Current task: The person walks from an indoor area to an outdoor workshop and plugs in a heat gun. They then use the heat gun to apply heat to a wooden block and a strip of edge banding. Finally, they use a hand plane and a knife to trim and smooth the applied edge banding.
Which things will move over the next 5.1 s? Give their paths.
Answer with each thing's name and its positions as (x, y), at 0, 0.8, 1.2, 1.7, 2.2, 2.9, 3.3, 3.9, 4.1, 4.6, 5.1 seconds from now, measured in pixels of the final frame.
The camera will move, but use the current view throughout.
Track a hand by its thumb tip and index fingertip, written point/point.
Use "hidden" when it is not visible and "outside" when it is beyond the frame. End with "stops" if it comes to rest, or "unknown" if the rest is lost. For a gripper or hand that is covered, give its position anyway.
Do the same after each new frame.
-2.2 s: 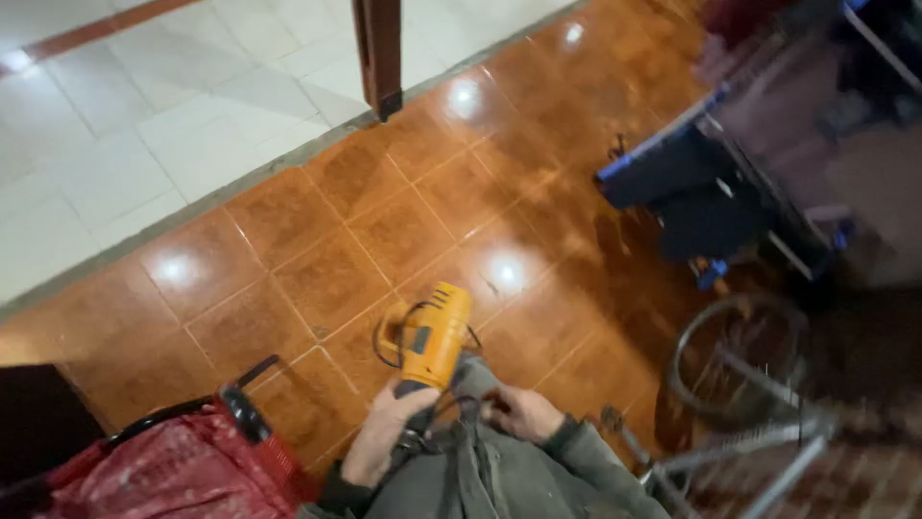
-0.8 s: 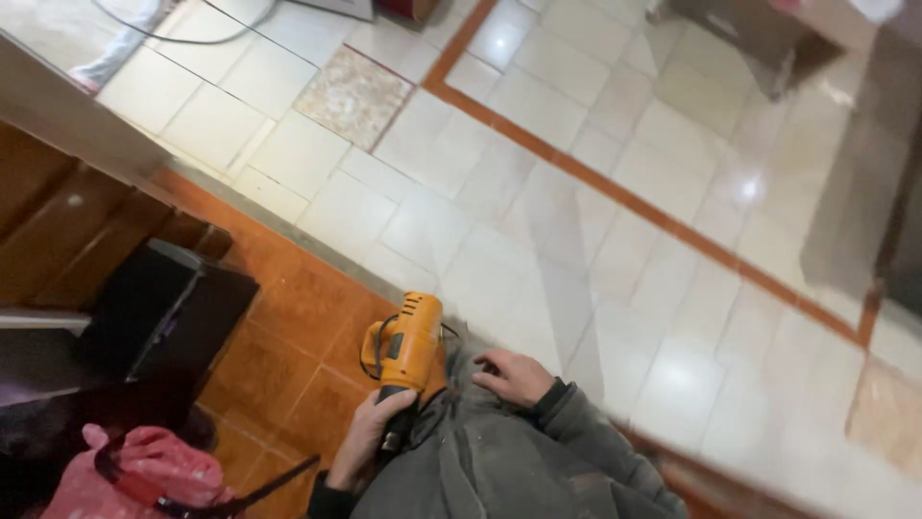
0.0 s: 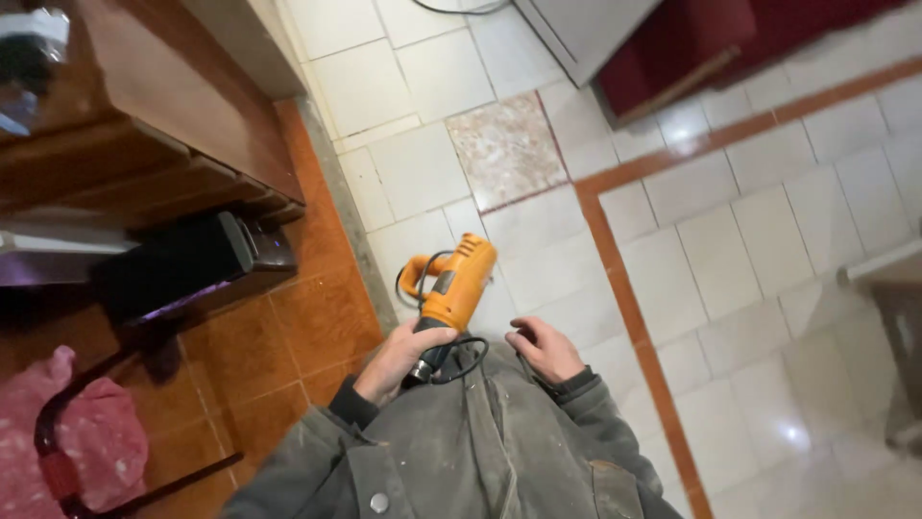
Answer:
orange heat gun: (452, 288) outside outside outside outside outside outside outside outside outside outside
left hand: (450, 331)/(454, 331) outside outside outside outside outside outside outside outside outside outside
right hand: (512, 338)/(515, 326) outside outside outside outside outside outside outside outside outside outside

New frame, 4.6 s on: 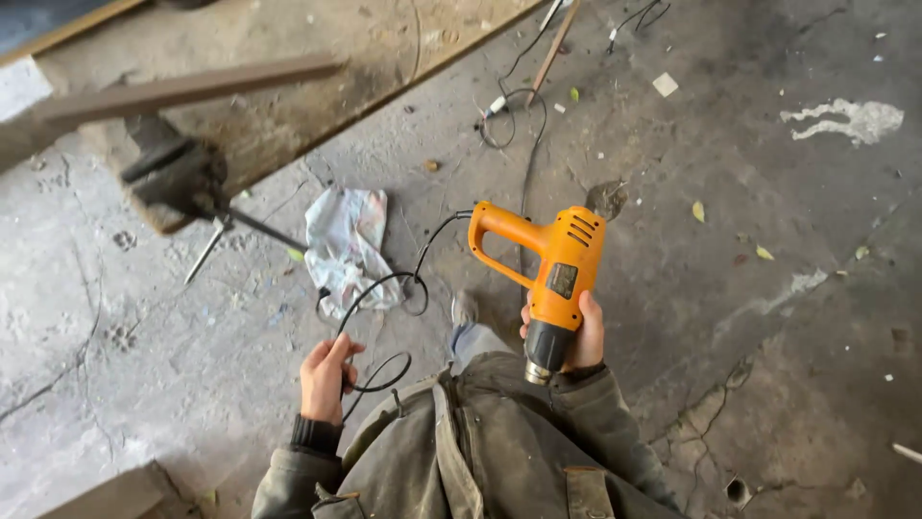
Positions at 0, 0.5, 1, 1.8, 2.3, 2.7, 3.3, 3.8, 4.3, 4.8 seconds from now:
orange heat gun: (559, 274) (539, 37) outside (441, 1) stops
white extension cord socket: (497, 105) (497, 105) (497, 105) (497, 105) (497, 105) (497, 105) (497, 105) (497, 105) (497, 105) (524, 112)
black and red power plug: (486, 114) (486, 114) (486, 114) (486, 114) (486, 114) (486, 114) (486, 114) (486, 114) (486, 114) (540, 122)
black heat gun cord with plug: (346, 368) (372, 256) (364, 296) (470, 160) (532, 87) (545, 109) (587, 162) (596, 148) (583, 152) (599, 150)
left hand: (340, 336)/(351, 350) (381, 253)/(384, 264) (373, 301)/(371, 306) (457, 162)/(466, 176) (545, 76)/(544, 96) (563, 99)/(571, 115) (593, 136)/(590, 150) (578, 128)/(573, 137) (541, 104)/(534, 99) (551, 115)/(548, 117)
right hand: (591, 291)/(543, 275) (570, 29)/(526, 43) outside (497, 136)/(489, 138) (549, 115)/(538, 125) (549, 154)/(546, 157) (601, 188)/(600, 192) (591, 149)/(592, 155) (589, 151)/(581, 158) (598, 146)/(588, 152)

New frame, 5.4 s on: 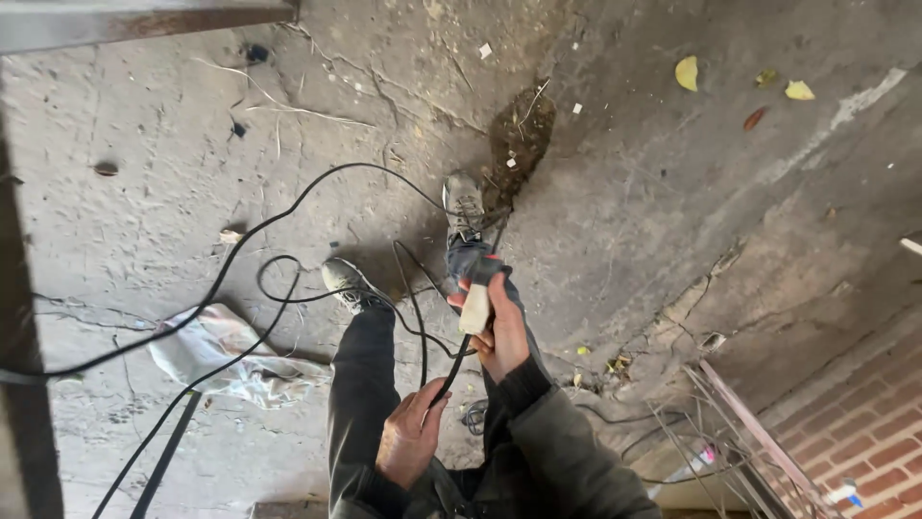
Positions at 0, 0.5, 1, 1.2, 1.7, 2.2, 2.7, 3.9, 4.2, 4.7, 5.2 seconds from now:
white extension cord socket: (474, 308) (403, 377) (368, 425) (361, 435) (365, 449) (376, 465) (382, 481) (296, 281) hidden hidden hidden
black and red power plug: (487, 271) (413, 329) (420, 263) (189, 139) (189, 139) (189, 139) (189, 139) (189, 139) hidden hidden hidden
black heat gun cord with plug: hidden hidden (411, 266) (388, 309) (395, 487) outside outside (255, 265) hidden hidden hidden
left hand: (442, 401)/(440, 381) (398, 391)/(418, 398) (390, 453)/(371, 436) (376, 457)/(354, 436) (366, 489)/(348, 466) outside/(363, 496) outside (404, 498)/(368, 460) (409, 518)/(378, 485) (310, 518)/(274, 484) outside
right hand: (504, 277)/(462, 283) (401, 353)/(394, 367) (393, 290)/(409, 304) (394, 332)/(386, 337) (389, 508)/(393, 482) outside outside (407, 345)/(382, 331) (467, 376)/(455, 366) (393, 461)/(391, 438) (310, 517)/(291, 495)

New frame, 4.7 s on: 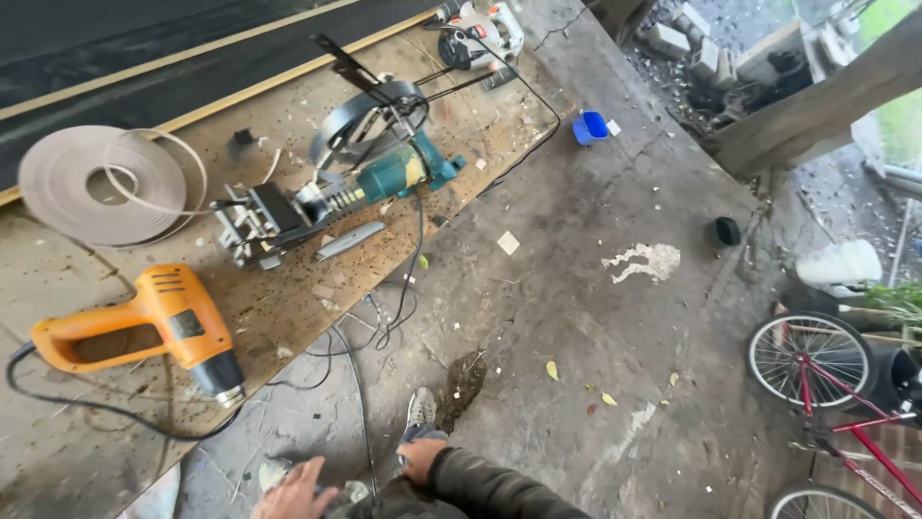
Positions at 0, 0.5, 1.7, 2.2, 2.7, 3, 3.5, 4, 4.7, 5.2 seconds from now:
roll of edge banding with loose strip: (108, 185) (108, 185) (108, 185) (108, 185) (43, 160) (1, 172) (34, 178) (56, 183) (42, 178) (53, 176)
left hand: (333, 492)/(318, 455) outside (212, 513)/(191, 494) (158, 509)/(143, 485) (75, 485)/(85, 457) (62, 408)/(68, 376) (28, 451)/(46, 431) (129, 483)/(113, 473) outside outside
right hand: (401, 471)/(401, 457) (343, 478)/(334, 459) (254, 446)/(241, 431) (189, 250)/(188, 237) (102, 226)/(77, 206) (58, 303)/(46, 277) (96, 387)/(94, 377) (46, 486)/(29, 473) (58, 443)/(57, 434) (64, 452)/(69, 441)

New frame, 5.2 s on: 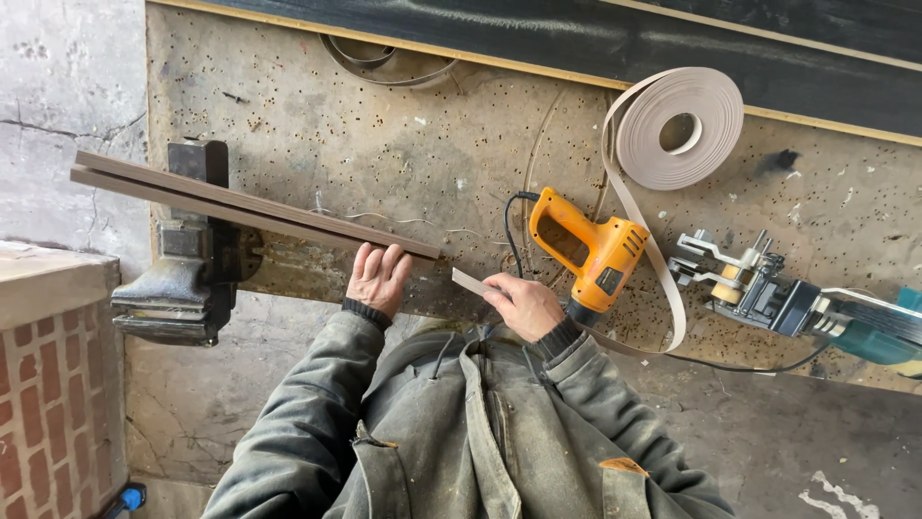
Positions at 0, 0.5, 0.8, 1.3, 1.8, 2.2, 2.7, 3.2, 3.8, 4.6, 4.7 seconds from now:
roll of edge banding with loose strip: (678, 131) (682, 133) (678, 140) (709, 161) (717, 170) (713, 168) (714, 167) (710, 168) (717, 174) (709, 161) (709, 160)
wooden board: (256, 218) (272, 230) (304, 269) (515, 331) (512, 332) (514, 331) (516, 331) (515, 333) (514, 334) stops
left hand: (397, 273)/(408, 255) (405, 281)/(415, 266) (456, 337)/(479, 312) (517, 373)/(525, 342) (517, 362)/(510, 334) (526, 361)/(530, 327) (526, 359)/(531, 334) (524, 359)/(530, 334) (518, 357)/(525, 335) (521, 367)/(529, 346) (521, 367)/(531, 346)
right hand: (486, 295)/(487, 284) (494, 297)/(495, 286) (504, 294)/(505, 282) (585, 309)/(582, 293) (562, 355)/(555, 364) (554, 353)/(548, 360) (556, 351)/(552, 359) (553, 352)/(548, 358) (579, 369)/(567, 346) (553, 362)/(536, 362) (552, 364)/(536, 363)

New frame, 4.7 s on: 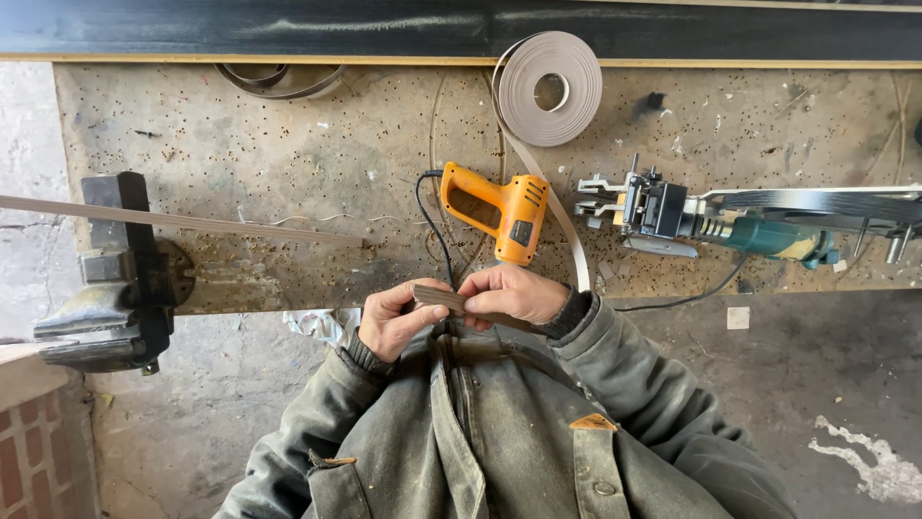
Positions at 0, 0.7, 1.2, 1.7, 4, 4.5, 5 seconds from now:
orange heat gun: (514, 218) (514, 218) (514, 218) (514, 218) hidden hidden (637, 392)
wooden board: (439, 300) (442, 303) (408, 314) (162, 410) (143, 342) (141, 340) (174, 358)
left hand: (440, 312)/(447, 292) (447, 319)/(450, 299) (409, 321)/(408, 294) (182, 432)/(172, 375) (162, 353)/(133, 319) (148, 361)/(143, 317) (185, 386)/(177, 336)
right hand: (470, 305)/(458, 310) (467, 308)/(459, 313) (489, 310)/(483, 316) (548, 266)/(543, 258) unknown

